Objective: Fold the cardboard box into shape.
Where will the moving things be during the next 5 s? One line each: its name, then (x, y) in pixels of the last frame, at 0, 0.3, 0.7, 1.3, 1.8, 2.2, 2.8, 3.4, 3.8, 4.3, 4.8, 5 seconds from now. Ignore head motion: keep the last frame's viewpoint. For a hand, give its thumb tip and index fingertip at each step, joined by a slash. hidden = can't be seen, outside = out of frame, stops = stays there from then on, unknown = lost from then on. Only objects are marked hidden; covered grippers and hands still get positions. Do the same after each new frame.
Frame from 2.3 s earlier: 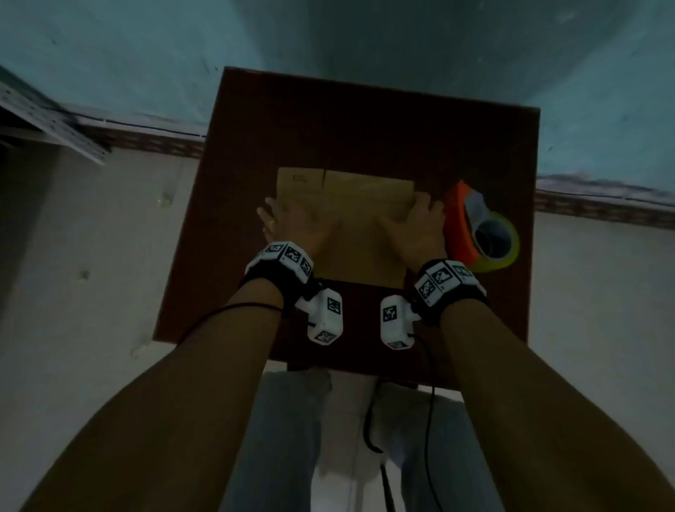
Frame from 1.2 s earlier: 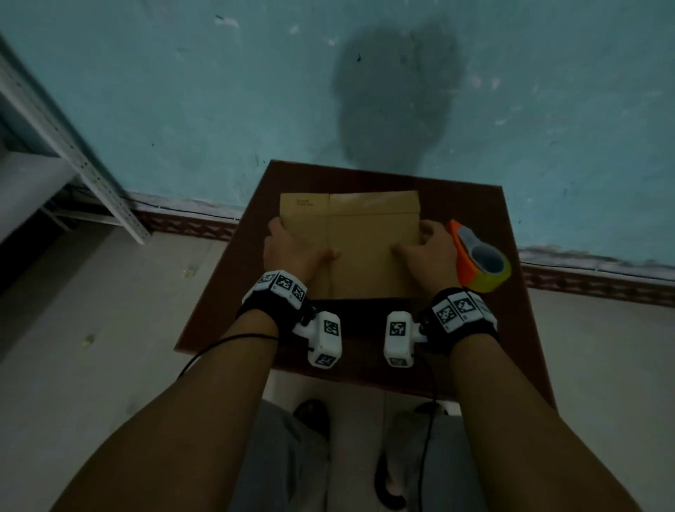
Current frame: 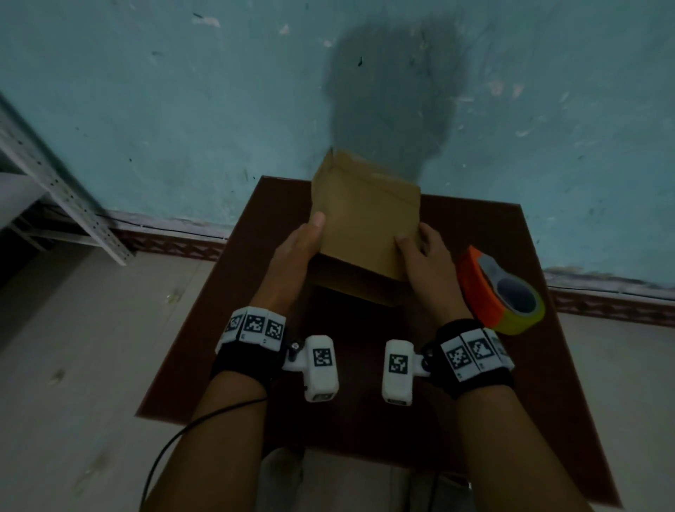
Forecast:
brown cardboard box: (364, 225) (360, 223) (363, 230) (365, 249) (366, 247) (364, 248) (368, 250) (367, 249) (365, 249) (363, 250) stops
left hand: (326, 212)/(319, 220) (322, 218)/(333, 226) (304, 202)/(326, 207) (303, 203)/(310, 219) (297, 202)/(315, 189) (302, 209)/(302, 187) (322, 223)/(329, 188) (328, 230)/(335, 187) (306, 206)/(332, 180) (331, 237)/(316, 192) (323, 220)/(319, 205) (312, 216)/(314, 207)
right hand: (402, 229)/(423, 218) (403, 220)/(415, 215) (424, 208)/(401, 212) (423, 215)/(416, 220) (431, 214)/(414, 227) (429, 215)/(430, 197) (422, 226)/(431, 204) (418, 221)/(411, 222) (419, 218)/(408, 222) (419, 226)/(406, 229) (420, 216)/(409, 220) (410, 224)/(411, 222)

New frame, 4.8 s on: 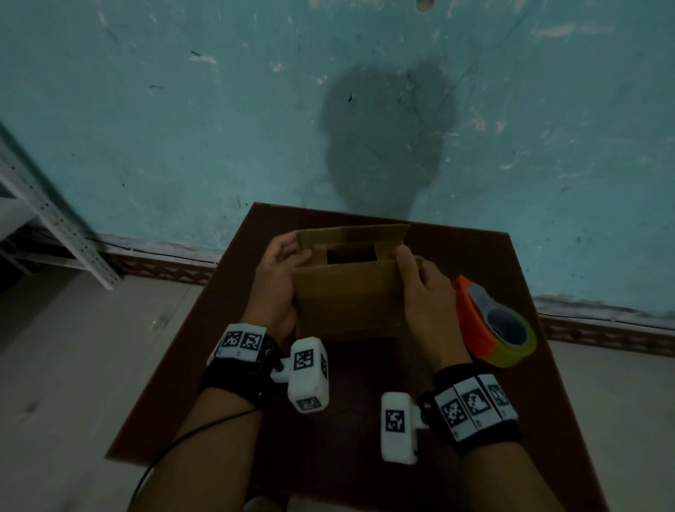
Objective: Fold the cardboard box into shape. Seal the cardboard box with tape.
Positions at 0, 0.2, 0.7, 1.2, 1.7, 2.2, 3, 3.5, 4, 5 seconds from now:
orange tape dispenser with tape roll: (494, 323) (494, 323) (494, 323) (494, 323) (494, 323) (484, 312) (476, 224) (396, 241) (392, 241) (343, 215)
left hand: (311, 250)/(308, 234) (300, 245)/(303, 236) (313, 263)/(314, 260) (319, 252)/(317, 255) (324, 253)/(320, 254) (323, 253)/(321, 253) (322, 250)/(322, 252) (319, 250)/(325, 248) (327, 248)/(331, 227) (286, 224)/(286, 227)
right hand: (407, 247)/(397, 250) (397, 255)/(399, 252) (398, 258)/(399, 235) (390, 262)/(407, 237) (408, 256)/(430, 239) (461, 320)/(494, 308) (463, 238)/(482, 244) (388, 271)/(402, 249) (389, 278)/(400, 255) (358, 242)/(376, 228)

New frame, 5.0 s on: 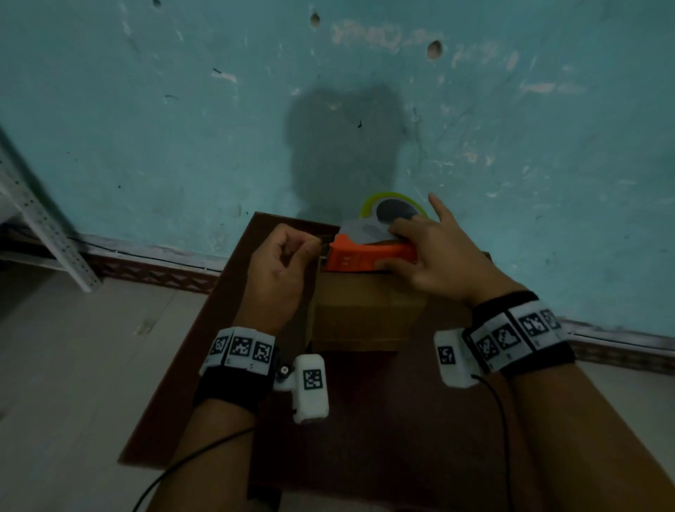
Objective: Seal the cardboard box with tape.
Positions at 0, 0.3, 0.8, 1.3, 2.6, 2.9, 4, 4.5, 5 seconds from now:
brown cardboard box: (367, 308) (367, 308) (367, 308) (367, 308) (365, 306) (376, 306) (380, 306) (381, 306) (388, 308)
orange tape dispenser with tape roll: (377, 236) (361, 229) (364, 217) (359, 209) (331, 236) (330, 240) (324, 238) (351, 237) (373, 243)
left hand: (315, 240)/(315, 243) (306, 230)/(303, 234) (273, 230)/(270, 234) (293, 263)/(302, 258) (311, 276)/(312, 283) (322, 284)/(307, 287) (367, 290)/(351, 267) (359, 284)/(340, 261) (367, 293)/(351, 268)
right hand: (378, 259)/(391, 247) (372, 243)/(386, 231) (379, 233)/(385, 208) (354, 195)/(371, 182) (305, 218)/(328, 207) (305, 220)/(327, 209) (299, 218)/(322, 206) (326, 218)/(349, 209) (351, 229)/(369, 217)

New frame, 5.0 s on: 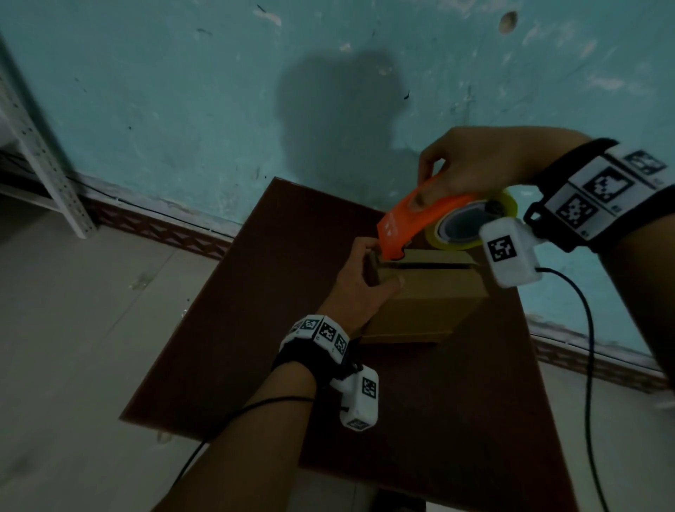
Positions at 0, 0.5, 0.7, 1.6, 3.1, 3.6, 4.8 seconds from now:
brown cardboard box: (422, 295) (426, 299) (426, 300) (415, 275) (417, 289) (424, 293) (436, 295)
orange tape dispenser with tape roll: (444, 221) (455, 232) (454, 231) (446, 217) (430, 221) (437, 225) (439, 225)
left hand: (400, 276)/(385, 247) (406, 285)/(389, 252) (413, 287)/(390, 248) (401, 299)/(373, 228) (371, 277)/(367, 245) (391, 309)/(382, 262) (415, 309)/(390, 299)
right hand: (404, 204)/(421, 194) (421, 217)/(434, 207) (419, 209)/(432, 203) (427, 190)/(434, 179) (403, 198)/(415, 191) (411, 206)/(420, 195) (410, 203)/(424, 198)

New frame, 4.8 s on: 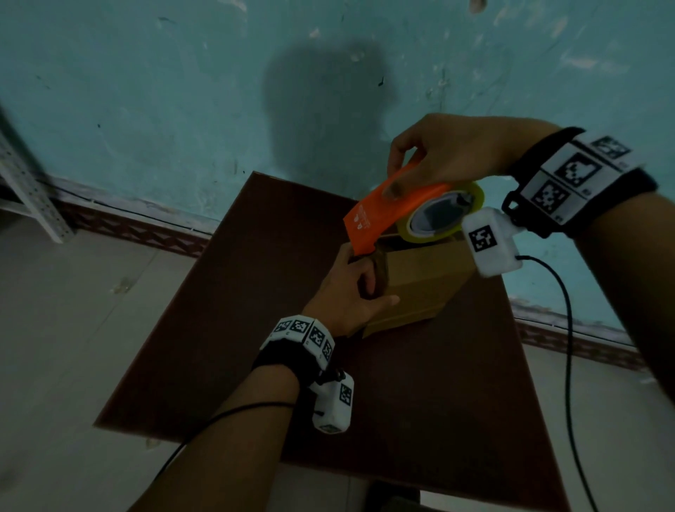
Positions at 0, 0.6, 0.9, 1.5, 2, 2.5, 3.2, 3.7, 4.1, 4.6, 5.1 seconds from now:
brown cardboard box: (416, 283) (413, 284) (415, 288) (416, 280) (419, 295) (412, 315) (420, 324) (425, 321) (426, 318) (429, 319) (418, 316)
orange tape dispenser with tape roll: (412, 211) (409, 213) (409, 214) (414, 214) (424, 222) (430, 245) (463, 282) (501, 287) (575, 295) (556, 306) (525, 317)
left hand: (396, 299)/(369, 290) (397, 301)/(374, 267) (397, 303)/(367, 296) (403, 259)/(383, 237) (394, 261)/(385, 247) (391, 291)/(389, 268) (397, 303)/(390, 275) (401, 307)/(395, 279) (397, 307)/(389, 277) (407, 310)/(392, 277) (385, 290)/(386, 265)
right hand: (382, 190)/(396, 184) (372, 192)/(388, 184) (375, 194)/(389, 184) (382, 189)/(397, 182) (391, 199)/(409, 193) (406, 221)/(417, 219) (450, 257)/(453, 254) (494, 263)/(494, 258) (571, 271)/(570, 265) (547, 288)/(549, 281) (513, 296)/(517, 291)

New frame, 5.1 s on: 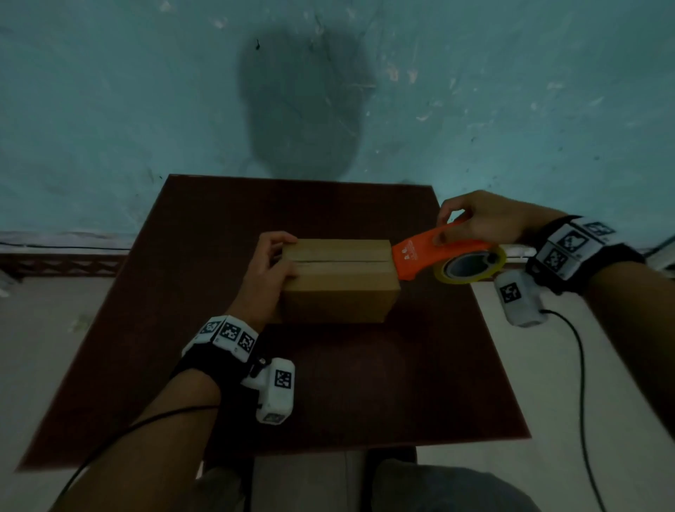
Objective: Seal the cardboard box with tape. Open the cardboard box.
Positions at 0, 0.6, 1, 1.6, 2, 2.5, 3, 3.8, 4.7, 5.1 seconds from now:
brown cardboard box: (339, 280) (221, 268) (222, 268) (224, 265) (223, 265) (223, 266) (228, 263) (239, 264) (261, 229) (266, 247)
orange tape dispenser with tape roll: (448, 254) (338, 273) (332, 285) (370, 292) (348, 298) (337, 295) (332, 308) (396, 263) (412, 276) (412, 276)
left hand: (296, 262)/(296, 237) (284, 244)/(247, 216) (290, 249)/(253, 216) (293, 250)/(274, 220) (308, 265)/(276, 222) (300, 267)/(282, 226) (302, 273)/(290, 233) (252, 222)/(234, 203) (186, 201)/(201, 231) (205, 197)/(218, 215)
right hand: (432, 237)/(438, 231) (332, 253)/(342, 248) (325, 266)/(340, 269) (365, 272)/(370, 283) (329, 278)/(353, 285) (316, 270)/(343, 283) (312, 281)/(335, 284) (389, 269)/(416, 255) (308, 230)/(313, 239) (339, 258)/(328, 242)

